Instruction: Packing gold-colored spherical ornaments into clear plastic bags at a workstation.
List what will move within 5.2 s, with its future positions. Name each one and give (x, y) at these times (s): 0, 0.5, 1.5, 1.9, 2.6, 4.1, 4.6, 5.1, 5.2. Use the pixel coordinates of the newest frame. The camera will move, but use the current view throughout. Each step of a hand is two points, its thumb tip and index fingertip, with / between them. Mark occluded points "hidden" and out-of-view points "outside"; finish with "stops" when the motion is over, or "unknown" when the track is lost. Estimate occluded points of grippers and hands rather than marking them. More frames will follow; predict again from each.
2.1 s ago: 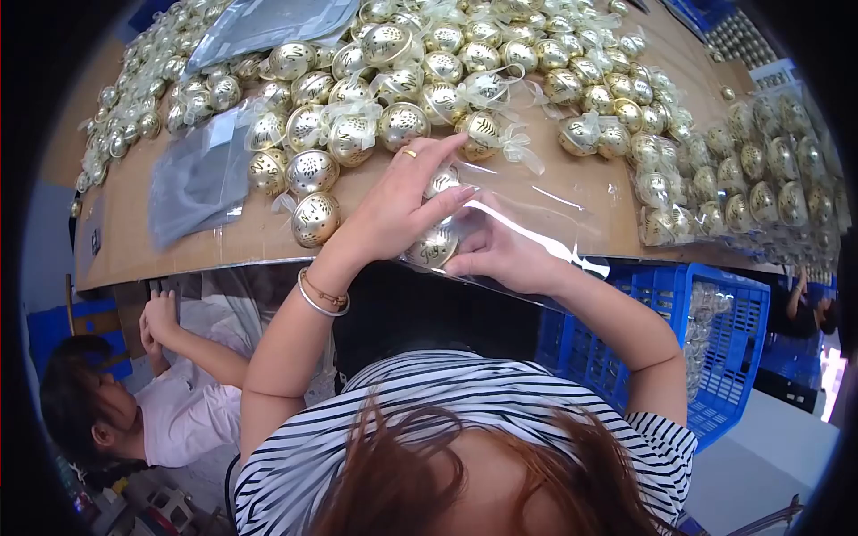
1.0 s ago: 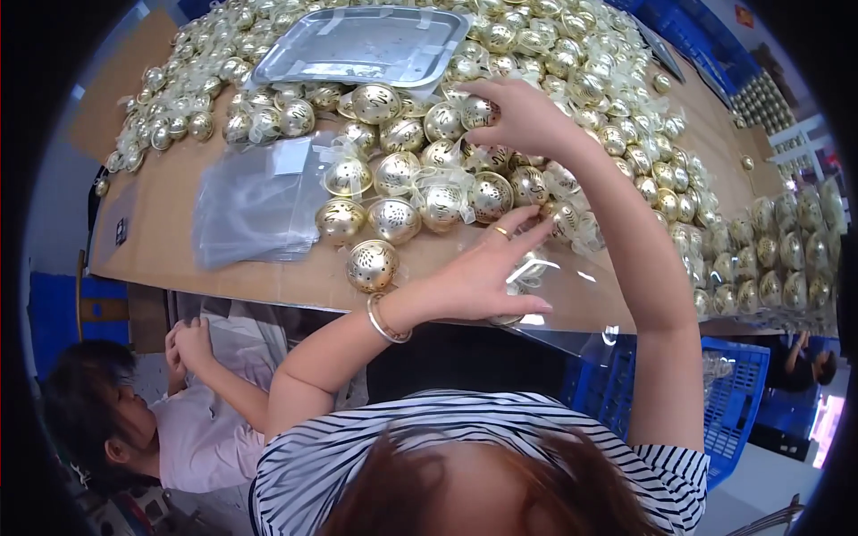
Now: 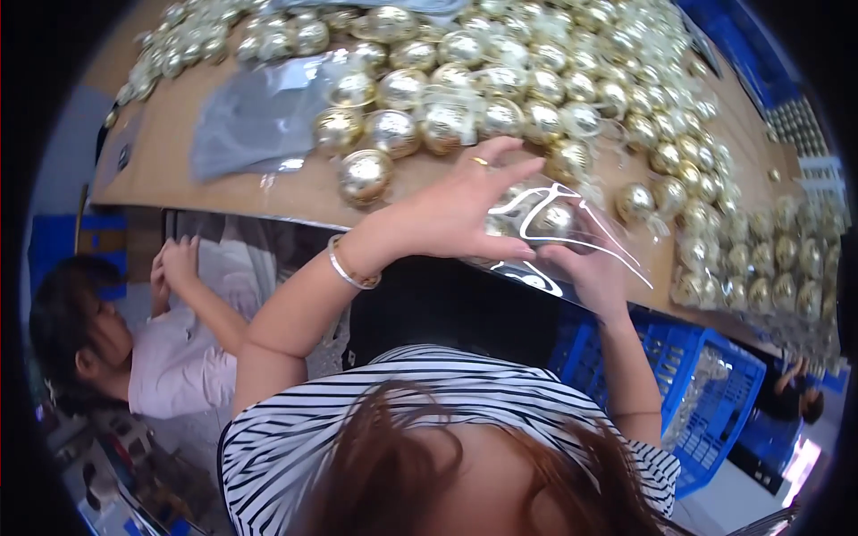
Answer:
clear plastic bag: (563, 234) (560, 235) (554, 237) (560, 242) (544, 231) (547, 229) (528, 218) (538, 225) (545, 225)
gold ball ornament: (507, 204) hidden hidden hidden hidden hidden (481, 182) (484, 176) (486, 172)
gold ball ornament: (552, 221) (551, 219) (549, 214) (543, 212) (540, 196) (547, 207) hidden hidden hidden
gold ball ornament: (365, 177) (365, 177) (540, 263) (532, 260) (530, 252) (528, 251) hidden hidden hidden
gold ball ornament: (634, 204) (634, 204) (634, 204) (634, 204) (634, 204) (578, 231) (585, 223) (587, 218) (589, 217)
gold ball ornament: hidden hidden hidden hidden hidden hidden (518, 15) (663, 65) (686, 195)
left hand: (523, 255)/(538, 165) (531, 251)/(560, 215) (518, 238)/(552, 198) (523, 249)/(549, 199) (554, 263)/(561, 188) (538, 261)/(579, 214) (551, 274)/(592, 244) (553, 269)/(593, 235) (555, 270)/(595, 232)
right hand: (542, 252)/(561, 198) (416, 189)/(434, 110) (557, 295)/(552, 243) (580, 279)/(567, 244) (611, 54)/(612, 48) (572, 263)/(603, 224) (510, 43)/(520, 11) (639, 84)/(672, 56) (665, 209)/(695, 187)

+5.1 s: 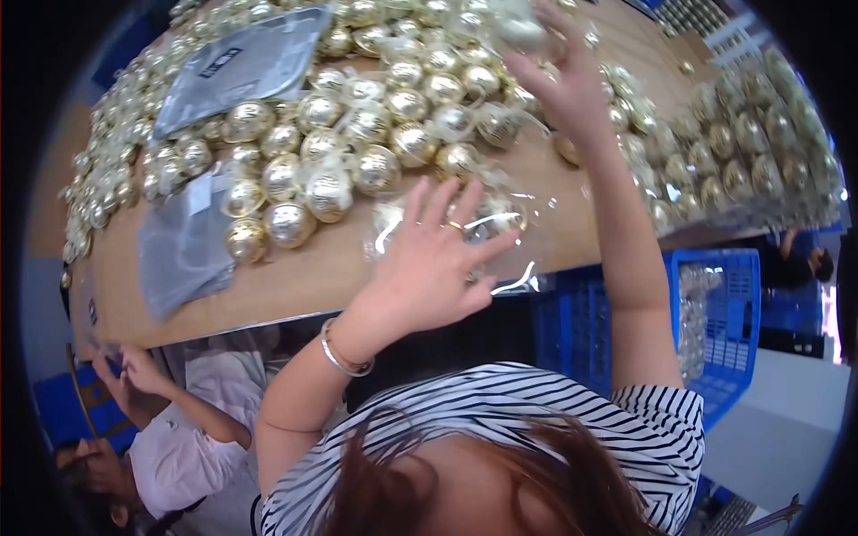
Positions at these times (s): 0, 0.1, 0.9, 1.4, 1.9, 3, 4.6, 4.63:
clear plastic bag: (459, 244) (464, 242) (467, 247) (499, 235) (454, 234) (448, 216) (453, 231) (454, 233)
gold ball ornament: (501, 218) (503, 217) (506, 221) (457, 241) (421, 226) (400, 240) (405, 252) (406, 254)
gold ball ornament: (520, 29) (598, 147) (510, 271) (514, 226) hidden (480, 222) (475, 231) (476, 233)
left hand: (489, 278)/(515, 231) (490, 279)/(516, 228) (489, 279)/(511, 239) (463, 265)/(468, 186) (406, 241)/(381, 142) (410, 248)/(436, 213) (427, 227)/(437, 195) (428, 227)/(437, 195)
right hand: (503, 62)/(527, 15) (581, 172)/(604, 135) (544, 285)/(538, 258) (536, 278)/(537, 271) (552, 261)/(554, 229) (531, 253)/(496, 199) (463, 183)/(481, 184) (464, 181)/(483, 182)

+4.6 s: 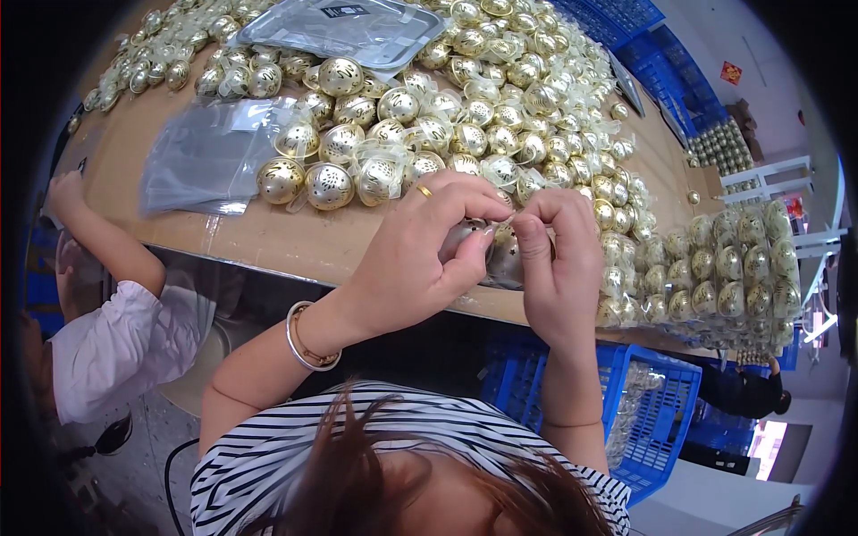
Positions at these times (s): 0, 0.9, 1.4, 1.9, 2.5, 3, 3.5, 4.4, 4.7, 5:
clear plastic bag: (493, 249) (494, 240) (503, 241) (500, 232) (492, 243) (454, 225) (635, 254) (635, 263) stops
clear plastic bag: hidden hidden hidden hidden hidden hidden hidden (330, 33) (481, 326) (480, 269)
gold ball ornament: (465, 245) (464, 232) (473, 224) (470, 216) (458, 238) hidden hidden hidden hidden hidden
gold ball ornament: (582, 229) (582, 229) (582, 229) (582, 229) (582, 229) (582, 229) (582, 229) (582, 229) (580, 231) (561, 260)
left hand: (475, 236)/(496, 213) (475, 229)/(489, 203) (481, 229)/(504, 200) (489, 217)/(501, 193) (493, 258)/(494, 208) (438, 171)/(446, 146) (418, 128)/(427, 101) (343, 3)/(323, 13) (416, 319)/(462, 269) (407, 336)/(474, 266)
right hand: (519, 213)/(527, 220) (526, 229)/(529, 214) (523, 244)/(526, 213) (516, 233)/(520, 214) (551, 242)/(537, 216) (509, 235)/(490, 192) (608, 297)/(661, 280) (528, 181)/(559, 162) (555, 234)/(584, 223) (545, 269)/(570, 239)

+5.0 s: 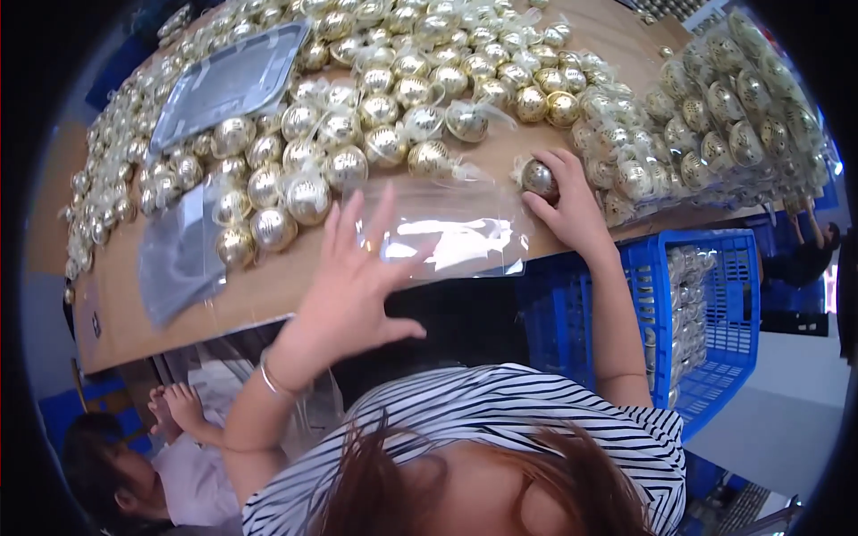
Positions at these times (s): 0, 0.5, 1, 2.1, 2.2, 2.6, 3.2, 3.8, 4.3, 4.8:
clear plastic bag: (446, 230) (439, 248) (442, 253) (452, 254) (453, 253) (464, 244) (469, 251) (446, 235) (450, 240) (456, 232)
gold ball ornament: (539, 178) (526, 254) (495, 237) hidden hidden hidden (407, 240) (373, 222) stops
gold ball ornament: (429, 161) (429, 161) (429, 161) (443, 158) (486, 141) (536, 253) (424, 274) (388, 274) stops
gold ball ornament: hidden hidden hidden hidden hidden (446, 84) (446, 84) (446, 84) (450, 45) (542, 226)
left hand: (409, 326)/(435, 233) (406, 293)/(389, 177) (403, 293)/(406, 181) (431, 256)/(412, 197) (428, 255)/(408, 197) (418, 241)/(398, 194) (409, 232)/(403, 192) (415, 261)/(376, 186) (420, 256)/(379, 185) (407, 253)/(374, 185)
right hand: (529, 195)/(541, 152) (530, 270)/(518, 225) (493, 264)/(481, 222) (438, 187)/(464, 150) (475, 179)/(476, 130) (535, 273)/(542, 219) (445, 298)/(423, 237) (460, 78)/(463, 67) (442, 69)/(456, 25) (536, 247)/(545, 198)

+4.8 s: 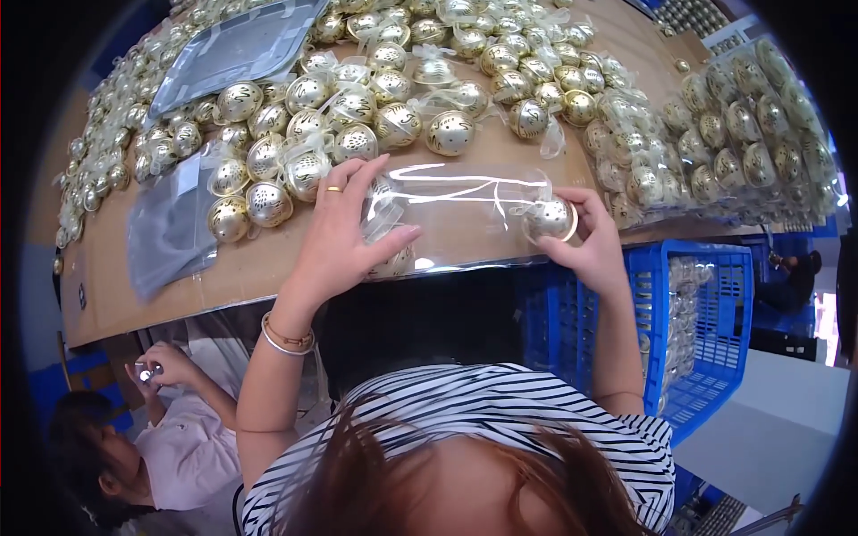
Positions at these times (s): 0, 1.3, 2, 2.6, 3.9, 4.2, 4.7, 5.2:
clear plastic bag: (463, 217) (464, 220) (454, 207) (454, 206) (460, 210) (453, 215) (435, 209) (441, 213)
gold ball ornament: (550, 220) (437, 210) (428, 185) (425, 182) (427, 186) (428, 187) (419, 184) (418, 187)
gold ball ornament: hidden (463, 43) (469, 43) (556, 150) (447, 229) (432, 233) (407, 220) (402, 222)
gold ball ornament: (449, 133) (449, 133) (449, 133) (449, 133) (449, 133) (449, 133) (449, 133) (554, 154)
left hand: (411, 233)/(382, 161) (418, 235)/(399, 160) (446, 241)/(454, 192) (443, 233)/(447, 187) (442, 235)/(439, 178) (452, 233)/(436, 175) stops
right hand: (541, 239)/(554, 192) (446, 203)/(448, 207) (469, 56)/(495, 39) (543, 175)/(552, 111) (462, 255)/(447, 206) (475, 235)/(464, 214) (452, 77)/(466, 64) (539, 180)/(547, 135)

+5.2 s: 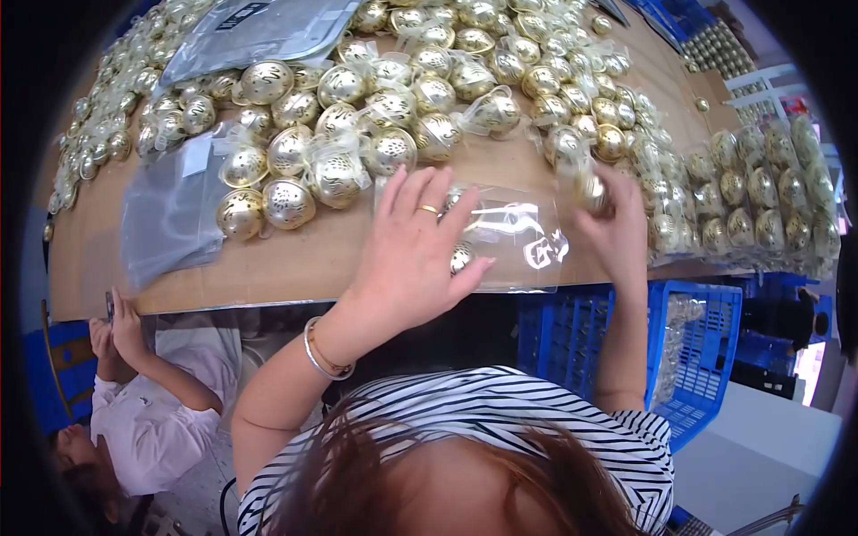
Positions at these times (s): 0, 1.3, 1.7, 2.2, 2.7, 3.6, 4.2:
clear plastic bag: (476, 239) (464, 242) (453, 231) (465, 230) (456, 225) (459, 235) (533, 235)
gold ball ornament: hidden (397, 213) (390, 204) (416, 200) (388, 196) (389, 201) hidden
gold ball ornament: (590, 192) (502, 221) (500, 207) (504, 222) (500, 207) (502, 207) (503, 243)
gold ball ornament: hidden hidden hidden hidden (604, 172) (585, 209) (563, 250)
left hand: (483, 259)/(472, 193) (500, 276)/(525, 226) (497, 265)/(523, 216) (511, 269)/(529, 227) (495, 255)/(520, 214) (514, 300)/(516, 246) (533, 289)/(514, 173)
right hand: (569, 214)/(583, 170) (404, 9)/outside (463, 70)/(455, 30) (380, 43)/(405, 36) (598, 186)/(615, 128) (515, 286)/(515, 264) (545, 300)/(588, 261)

